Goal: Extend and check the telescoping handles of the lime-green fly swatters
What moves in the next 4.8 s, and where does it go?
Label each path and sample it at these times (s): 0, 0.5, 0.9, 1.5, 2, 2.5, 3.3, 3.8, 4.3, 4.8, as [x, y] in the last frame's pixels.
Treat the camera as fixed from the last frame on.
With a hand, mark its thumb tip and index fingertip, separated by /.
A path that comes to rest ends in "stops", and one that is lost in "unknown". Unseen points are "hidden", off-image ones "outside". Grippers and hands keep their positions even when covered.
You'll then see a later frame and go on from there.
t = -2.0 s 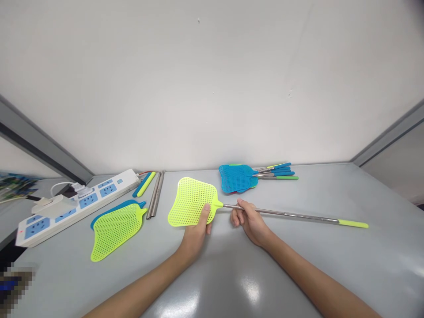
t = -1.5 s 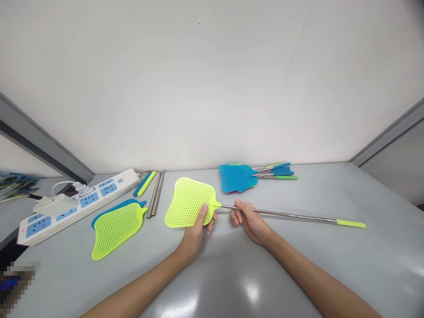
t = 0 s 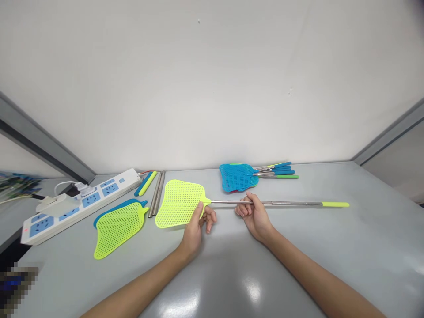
lime-green fly swatter with extended metal handle: [248, 203] [248, 203] [247, 203] [247, 202] [248, 202] [249, 204] [254, 208] [256, 210] [255, 208] [250, 212]
left hand: [202, 203]/[216, 222] [202, 204]/[215, 223] [203, 203]/[215, 223] [203, 203]/[215, 222] [212, 206]/[213, 230] [215, 210]/[215, 236] [217, 214]/[218, 241] [219, 215]/[220, 241] [217, 213]/[220, 239] [205, 206]/[212, 217]
right hand: [249, 192]/[255, 211] [248, 192]/[254, 211] [248, 192]/[254, 211] [248, 192]/[254, 211] [251, 192]/[254, 212] [249, 193]/[251, 215] [246, 196]/[244, 220] [245, 197]/[242, 223] [244, 196]/[237, 222] [238, 199]/[232, 226]

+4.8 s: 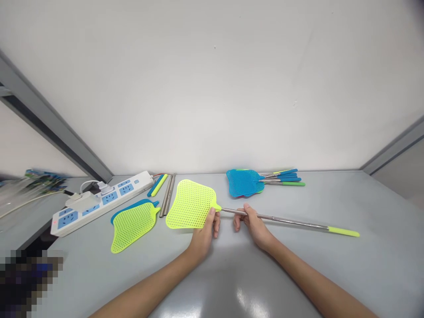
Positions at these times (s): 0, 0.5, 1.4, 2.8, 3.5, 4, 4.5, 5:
lime-green fly swatter with extended metal handle: [257, 216] [253, 212] [250, 207] [246, 205] [246, 204] [246, 203] [247, 201] [249, 203]
left hand: [214, 208]/[220, 219] [209, 207]/[218, 219] [205, 203]/[214, 211] [203, 203]/[212, 212] [198, 200]/[207, 210] [202, 200]/[209, 209] stops
right hand: [246, 202]/[239, 228] [249, 200]/[253, 219] [255, 197]/[257, 213] [256, 194]/[256, 211] [271, 192]/[271, 209] [269, 193]/[270, 207] [268, 192]/[271, 206] [266, 192]/[271, 207]

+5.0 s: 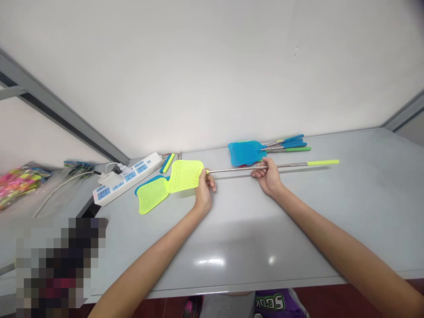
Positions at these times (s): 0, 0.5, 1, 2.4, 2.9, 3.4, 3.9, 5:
lime-green fly swatter with extended metal handle: [247, 169] [245, 174] [247, 168] [246, 174] [245, 176] [246, 176] [249, 177] [246, 173]
left hand: [204, 170]/[212, 174] [212, 171]/[220, 176] [227, 163]/[234, 173] [231, 170]/[242, 184] [233, 171]/[248, 185] [235, 172]/[250, 186] [233, 172]/[244, 186] [233, 167]/[246, 181]
right hand: [263, 157]/[268, 170] [254, 162]/[261, 178] [259, 157]/[264, 172] [252, 164]/[250, 185] [252, 165]/[251, 185] [250, 167]/[252, 186] [247, 168]/[248, 188] [242, 170]/[249, 183]

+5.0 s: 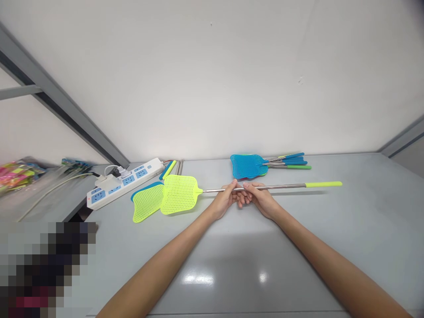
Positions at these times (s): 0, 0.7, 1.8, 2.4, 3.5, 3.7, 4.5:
left hand: [236, 180]/[248, 196] [231, 179]/[242, 190] [229, 177]/[241, 188] [229, 177]/[241, 189] [231, 183]/[242, 191] [232, 183]/[242, 191] [242, 186]/[249, 202]
right hand: [245, 184]/[251, 198] [247, 181]/[254, 196] [252, 177]/[257, 194] stops

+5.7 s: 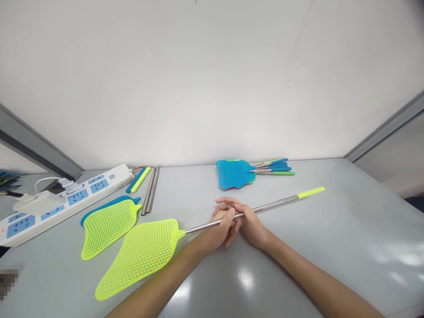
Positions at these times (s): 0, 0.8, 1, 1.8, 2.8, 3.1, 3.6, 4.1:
lime-green fly swatter with extended metal handle: [233, 217] [232, 213] [229, 211] [230, 203] [242, 202] [241, 203] stops
right hand: [236, 204]/[219, 201] [237, 197]/[233, 231] [237, 196]/[234, 223] [251, 185]/[245, 196] [256, 186]/[253, 200] [255, 187]/[249, 201] [252, 190]/[245, 204] [250, 191]/[243, 207]

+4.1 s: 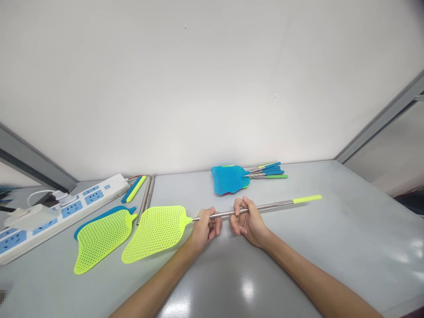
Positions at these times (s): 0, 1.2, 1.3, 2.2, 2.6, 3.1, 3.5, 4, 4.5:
lime-green fly swatter with extended metal handle: [235, 212] [233, 209] [233, 208] [234, 209] [233, 209] [234, 210] [236, 215] [238, 219] [241, 219]
left hand: [216, 208]/[218, 233] [218, 206]/[221, 228] [219, 206]/[223, 228] [221, 206]/[227, 227] [222, 207]/[227, 227] [218, 208]/[217, 228] [220, 214]/[220, 236] [221, 216]/[222, 239] [215, 206]/[223, 218]
right hand: [243, 197]/[237, 213] [239, 196]/[232, 203] [239, 195]/[232, 204] [240, 195]/[232, 202] [239, 196]/[232, 202] [238, 197]/[230, 209] [239, 201]/[239, 228] [237, 204]/[236, 235] [232, 207]/[224, 236]

